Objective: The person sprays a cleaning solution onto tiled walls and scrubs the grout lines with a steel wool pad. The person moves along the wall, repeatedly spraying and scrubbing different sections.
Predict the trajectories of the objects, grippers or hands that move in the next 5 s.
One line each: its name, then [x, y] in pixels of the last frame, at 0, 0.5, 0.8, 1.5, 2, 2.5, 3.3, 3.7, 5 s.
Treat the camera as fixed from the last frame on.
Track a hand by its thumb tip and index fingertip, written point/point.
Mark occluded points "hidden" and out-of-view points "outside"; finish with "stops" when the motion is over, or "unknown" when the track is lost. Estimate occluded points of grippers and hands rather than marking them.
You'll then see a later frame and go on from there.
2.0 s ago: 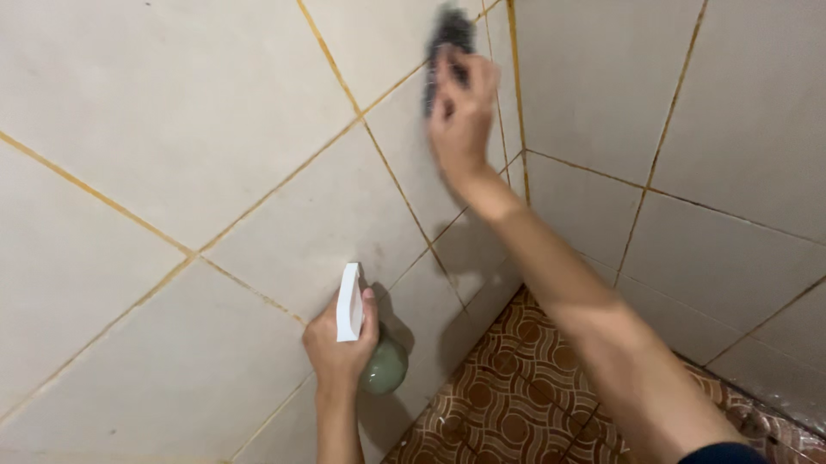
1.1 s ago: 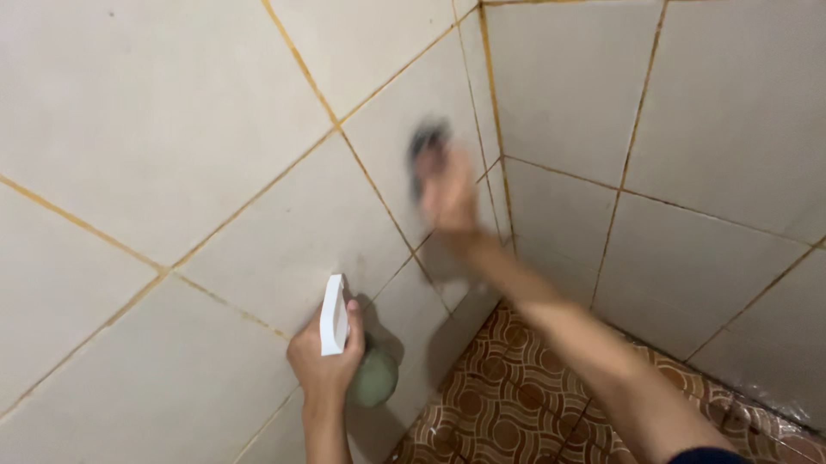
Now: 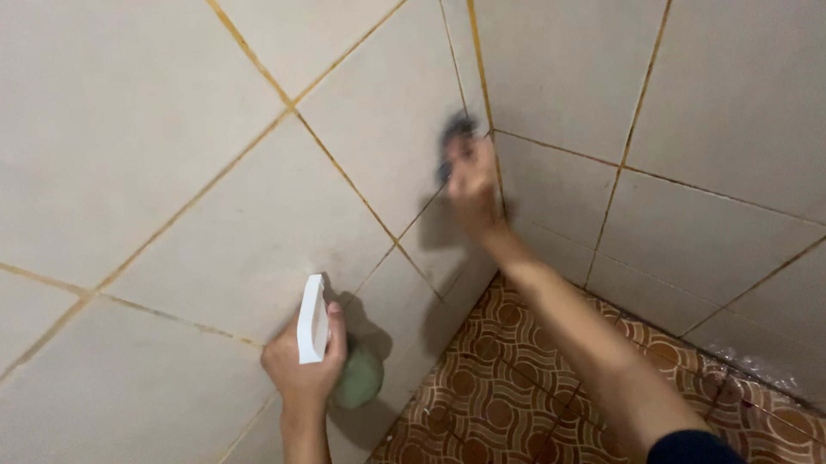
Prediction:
spray bottle with white trigger and green liquid: [333, 343] [335, 346] [335, 346] [425, 355] [442, 344] [436, 352] [466, 395] [458, 327] [446, 289]
dark gray steel wool pad: [456, 144] [481, 158] [418, 244] [482, 179] [476, 202] [480, 237] [489, 245] [513, 285] [522, 236]
left hand: [334, 303]/[328, 315] [337, 306]/[330, 324] [337, 307]/[331, 316] [421, 324]/[413, 322] [438, 320]/[430, 299] [422, 325]/[426, 342] [452, 352]/[455, 367] [456, 282]/[456, 293] [466, 276]/[458, 277]
right hand: [456, 160]/[443, 144] [471, 172]/[472, 154] [421, 244]/[415, 250] [466, 203]/[461, 190] [472, 214]/[473, 198] [480, 246]/[481, 233] [491, 254]/[489, 237] [515, 291]/[511, 269] [524, 234]/[518, 232]

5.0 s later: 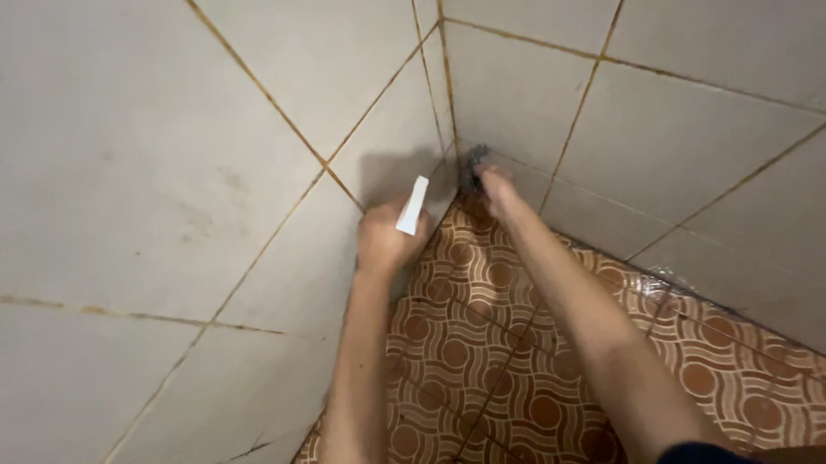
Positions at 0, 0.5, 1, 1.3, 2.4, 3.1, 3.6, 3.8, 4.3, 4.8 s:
spray bottle with white trigger and green liquid: [400, 228] [413, 288] [401, 296] [402, 299] [400, 304] [376, 312] [357, 346] [363, 346] [358, 350] [356, 348]
dark gray steel wool pad: [474, 170] [456, 195] [427, 170] [427, 147] [420, 93] [420, 172] [394, 184] [375, 124] [367, 128] [356, 177]
left hand: [421, 213]/[412, 215] [424, 260]/[423, 256] [408, 263]/[405, 267] [408, 268]/[405, 269] [406, 268]/[403, 271] [376, 274]/[372, 274] [354, 310]/[353, 309] [363, 313]/[363, 312] [362, 312]/[361, 313] [358, 313]/[355, 306]
right hand: [475, 167]/[469, 166] [453, 187]/[454, 180] [415, 184]/[429, 159] [412, 164]/[423, 144] [405, 135]/[426, 100] [409, 195]/[427, 157] [380, 205]/[401, 172] [359, 172]/[379, 133] [353, 167]/[375, 133] [346, 221]/[364, 193]

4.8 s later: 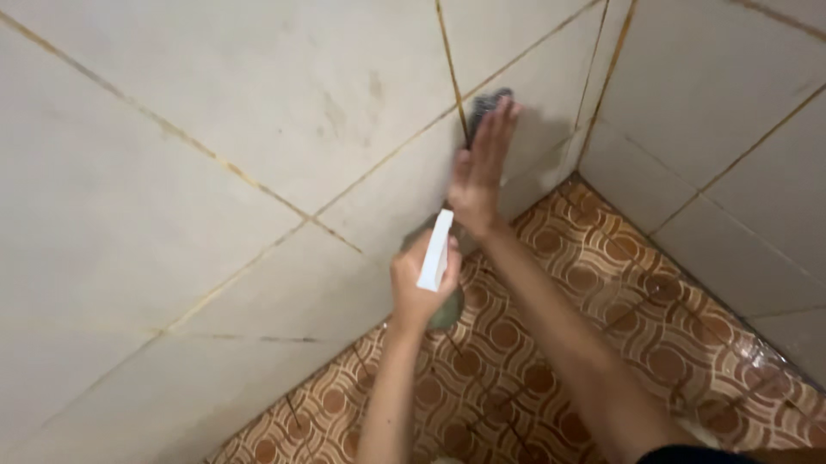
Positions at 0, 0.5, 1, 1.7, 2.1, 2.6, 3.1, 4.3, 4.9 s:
spray bottle with white trigger and green liquid: [439, 276] [448, 280] [449, 269] [459, 250] [459, 260] [454, 281] [441, 279] [447, 288] [451, 283]
dark gray steel wool pad: [487, 113] [490, 153] [484, 141] [556, 186] [553, 202] [510, 164] [470, 183] [505, 185] [520, 134]
left hand: [450, 244]/[449, 237] [460, 244]/[458, 243] [462, 228]/[456, 228] [471, 218]/[464, 230] [472, 236]/[460, 245] [464, 257]/[455, 251] [448, 249]/[444, 245] [451, 263]/[449, 262] [462, 260]/[459, 252]
right hand: [460, 157]/[490, 132] [469, 187]/[496, 153] [473, 172]/[487, 142] [545, 201]/[565, 170] [543, 211]/[563, 190] [487, 174]/[512, 146] [467, 201]/[469, 171] [485, 206]/[511, 191] [499, 158]/[529, 133]

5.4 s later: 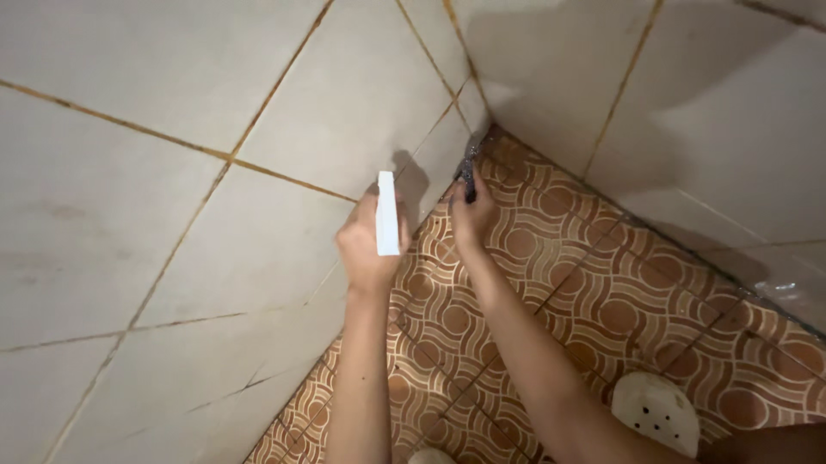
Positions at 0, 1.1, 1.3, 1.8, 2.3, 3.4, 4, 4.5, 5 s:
spray bottle with white trigger and green liquid: [387, 232] [424, 235] [414, 246] [396, 275] [373, 311] [373, 280] [378, 274] [396, 263] [399, 275]
dark gray steel wool pad: [469, 168] [490, 183] [487, 181] [477, 184] [402, 233] [411, 161] [396, 184] [431, 151] [419, 127]
left hand: [393, 199]/[390, 193] [437, 219]/[425, 225] [424, 228]/[414, 236] [414, 259]/[403, 256] [379, 285]/[373, 285] [378, 250]/[374, 256] [380, 243]/[375, 237] [404, 230]/[402, 223] [404, 242]/[401, 241]
right hand: [461, 186]/[473, 163] [480, 188]/[490, 173] [477, 191]/[488, 176] [471, 187]/[480, 173] [402, 232]/[413, 219] [410, 185]/[417, 155] [401, 200]/[402, 170] [424, 169]/[440, 137] [416, 163]/[437, 123]

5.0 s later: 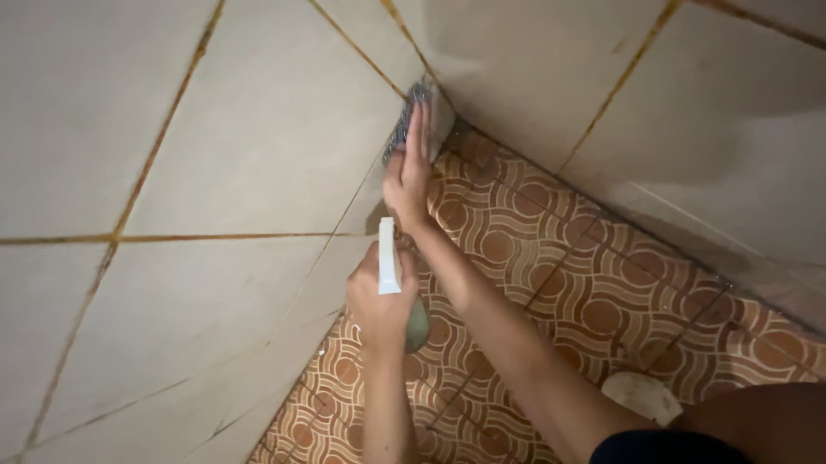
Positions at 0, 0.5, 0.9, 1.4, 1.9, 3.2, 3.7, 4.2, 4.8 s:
spray bottle with white trigger and green liquid: [396, 286] [391, 298] [379, 308] [374, 308] [372, 307] [347, 336] [342, 363] [306, 355] [107, 294]
dark gray steel wool pad: [407, 121] [390, 154] [428, 104] [420, 114] [416, 137] [391, 136] [312, 172] [313, 147] outside
left hand: [399, 250]/[396, 249] [393, 262]/[390, 259] [377, 273]/[372, 267] [372, 273]/[366, 264] [374, 271]/[365, 268] [346, 297]/[337, 290] [336, 324]/[334, 325] [301, 311]/[296, 301] [48, 203]/[67, 204]
right hand: [406, 161]/[425, 116] [390, 180]/[399, 139] [418, 142]/[437, 90] [417, 147]/[430, 105] [410, 160]/[419, 121] [397, 152]/[396, 119] [330, 168]/[298, 139] [331, 149]/[295, 118] [378, 19]/outside

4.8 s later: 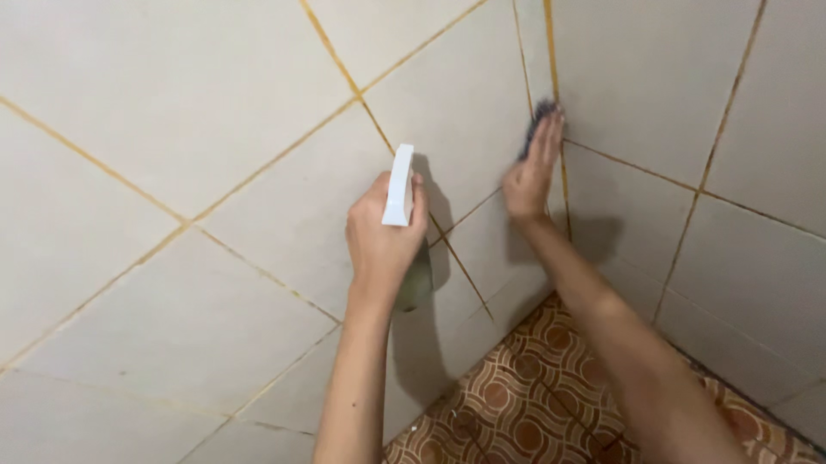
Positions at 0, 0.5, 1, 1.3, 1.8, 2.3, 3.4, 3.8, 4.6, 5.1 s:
spray bottle with white trigger and green liquid: [404, 228] [426, 244] [374, 202] [320, 177] [233, 151] [312, 256] outside outside outside outside
dark gray steel wool pad: [538, 128] [500, 170] [511, 40] [379, 89] [437, 82] [528, 254] [540, 273] [547, 280] [87, 7] [119, 1]
left hand: [417, 179]/[411, 185] [443, 193]/[434, 193] [391, 137]/[381, 151] [324, 94]/[321, 114] [210, 62]/[229, 93] [308, 196]/[304, 199] outside outside outside outside
right hand: [531, 159]/[547, 109] [484, 197]/[511, 158] [510, 87]/[516, 17] [420, 93]/[363, 63] [468, 108]/[436, 49] [526, 250]/[554, 233] [537, 266]/[544, 255] [551, 273]/[554, 260] [96, 17]/outside [190, 51]/[121, 14]

